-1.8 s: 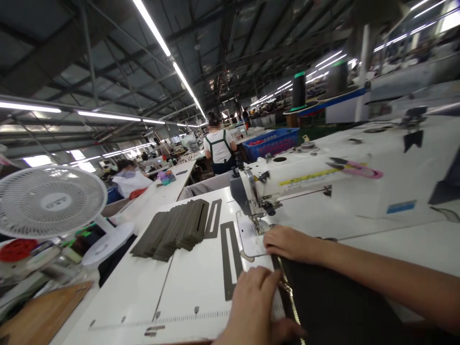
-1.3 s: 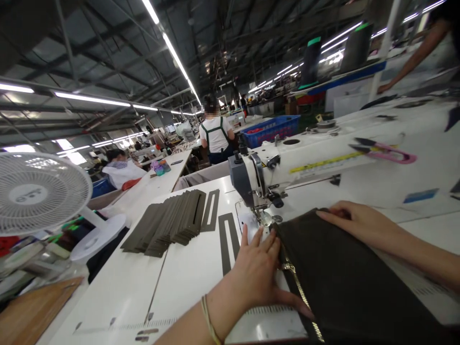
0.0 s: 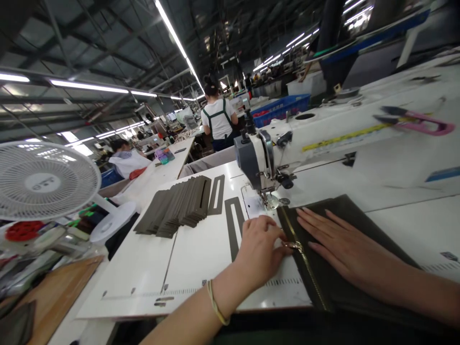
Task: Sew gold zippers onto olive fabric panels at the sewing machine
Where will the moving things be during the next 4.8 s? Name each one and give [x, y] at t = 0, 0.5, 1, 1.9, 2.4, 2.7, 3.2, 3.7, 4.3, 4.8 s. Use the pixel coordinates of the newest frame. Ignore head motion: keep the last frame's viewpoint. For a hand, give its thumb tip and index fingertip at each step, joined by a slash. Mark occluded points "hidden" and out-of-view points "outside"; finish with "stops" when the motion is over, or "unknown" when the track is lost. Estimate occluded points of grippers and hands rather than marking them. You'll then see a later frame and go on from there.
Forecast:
olive fabric panel with gold zipper: [345, 259] [337, 253] [323, 240] [328, 253] [322, 241] [326, 229] [326, 232] [327, 243] [319, 234] [316, 221]
slotted olive zipper facing strip: [235, 227] [240, 234] [259, 254] [287, 257] [286, 260] [277, 251] [272, 250] [283, 256] [292, 247] [292, 242]
left hand: [290, 251]/[287, 239] [277, 315]/[256, 236] [250, 272]/[254, 249] [269, 233]/[275, 223] [273, 232]/[276, 224] [270, 232]/[276, 220] [263, 230]/[277, 221] [272, 232]/[279, 224] [273, 225]/[276, 219] [273, 216]/[275, 212]
right hand: [310, 246]/[295, 219] [299, 244]/[287, 220] [291, 234]/[277, 215] [291, 239]/[271, 219] [287, 232]/[270, 211] [285, 229]/[267, 212] [281, 226]/[271, 213] [295, 236]/[274, 213] [293, 229]/[273, 211] [290, 220]/[272, 200]

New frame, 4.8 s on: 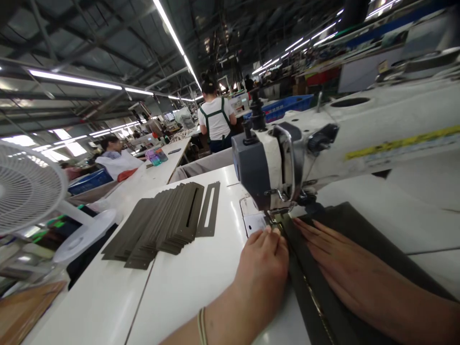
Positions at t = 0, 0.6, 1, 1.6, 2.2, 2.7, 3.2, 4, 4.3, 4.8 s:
olive fabric panel with gold zipper: [356, 268] [349, 262] [355, 268] [349, 263] [359, 266] [362, 268] [347, 247] [325, 223] [326, 228] [330, 225]
slotted olive zipper facing strip: [309, 283] [305, 279] [308, 283] [299, 270] [295, 258] [298, 261] [291, 244] [287, 233] [288, 237] [294, 235]
left hand: [283, 247]/[285, 240] [283, 249]/[283, 239] [283, 248]/[284, 240] [281, 248]/[283, 239] [278, 269]/[290, 255] [290, 277]/[293, 262] [283, 260]/[285, 251] [287, 267]/[280, 238] [287, 271]/[284, 243] [287, 268]/[287, 246]
right hand: [311, 258]/[285, 229] [310, 257]/[285, 229] [310, 259]/[286, 229] [306, 255]/[277, 232] [344, 339]/[306, 322] outside/[301, 329] [346, 306]/[303, 302] [296, 241]/[286, 241] [289, 222]/[286, 229] [288, 213]/[291, 218]

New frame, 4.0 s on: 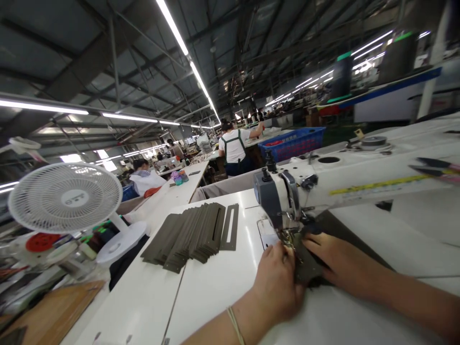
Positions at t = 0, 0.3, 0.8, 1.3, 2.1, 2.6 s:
olive fabric panel with gold zipper: [334, 244] [336, 249] [341, 248] [339, 249] [344, 247] [339, 236]
slotted olive zipper facing strip: [302, 251] [304, 255] [309, 254] [307, 255] [303, 251] [299, 240]
left hand: [303, 281]/[296, 255] [303, 284]/[300, 260] [303, 282]/[303, 263] [307, 284]/[303, 262] [299, 275]/[303, 272] [286, 259]/[290, 257]
right hand: [310, 258]/[302, 258] [304, 242]/[302, 249] [304, 235]/[307, 241] unknown

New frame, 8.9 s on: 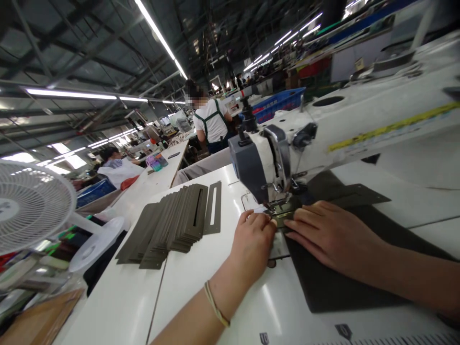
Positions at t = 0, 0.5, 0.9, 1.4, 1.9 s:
olive fabric panel with gold zipper: [352, 259] [350, 256] [349, 252] [346, 251] [337, 246]
right hand: [290, 230]/[285, 226] [291, 228]/[278, 216] [288, 224]/[278, 215] [287, 222]/[277, 214] [290, 218]/[276, 214]

